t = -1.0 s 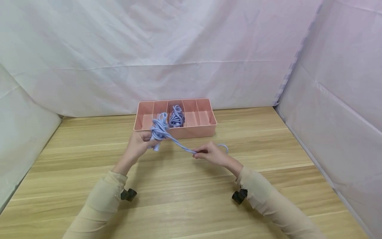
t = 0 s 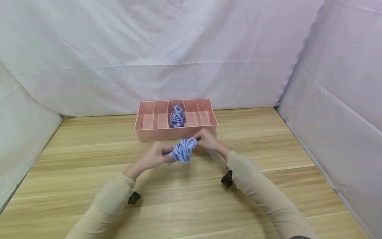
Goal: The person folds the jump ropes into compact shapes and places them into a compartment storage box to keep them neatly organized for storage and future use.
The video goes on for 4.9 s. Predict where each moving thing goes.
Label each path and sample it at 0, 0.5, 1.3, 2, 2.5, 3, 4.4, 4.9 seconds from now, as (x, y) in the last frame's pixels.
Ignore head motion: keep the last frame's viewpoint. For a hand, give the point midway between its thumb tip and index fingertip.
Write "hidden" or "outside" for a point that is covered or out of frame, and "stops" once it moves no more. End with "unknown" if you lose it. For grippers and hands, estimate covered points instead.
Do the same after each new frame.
light blue jump rope: (183, 151) (189, 162) (181, 152) (175, 137) (176, 136) (178, 136) (178, 141) (176, 144)
left hand: (175, 161) (177, 170) (174, 160) (170, 151) (172, 151) (173, 151) (172, 149) (166, 152)
right hand: (190, 145) (187, 142) (178, 141) (181, 146) (186, 141) (189, 133) (189, 131) (186, 138)

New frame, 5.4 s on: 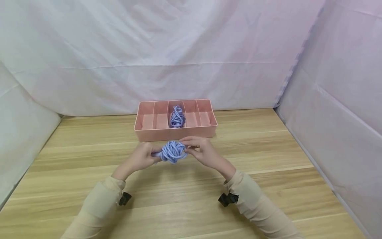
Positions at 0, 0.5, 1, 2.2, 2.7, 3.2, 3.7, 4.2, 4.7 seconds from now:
light blue jump rope: (173, 151) (173, 146) (173, 144) (170, 146) (170, 146) (170, 144) (174, 140) (176, 140) (179, 141)
left hand: (160, 160) (162, 156) (158, 153) (159, 143) (158, 140) (158, 140) (163, 143) (172, 147) (173, 150)
right hand: (182, 148) (182, 141) (183, 139) (181, 143) (180, 143) (180, 144) (183, 137) (183, 133) (183, 130)

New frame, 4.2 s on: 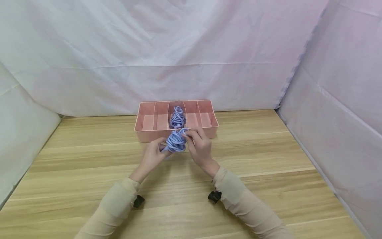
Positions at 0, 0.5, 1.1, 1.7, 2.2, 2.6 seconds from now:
light blue jump rope: (176, 141) (179, 142) (179, 125) (187, 117) (191, 112) (194, 108)
left hand: (172, 148) (174, 152) (179, 137) (186, 130) (189, 123) (192, 118)
right hand: (184, 134) (184, 132) (191, 127) (192, 123) (197, 116) (200, 111)

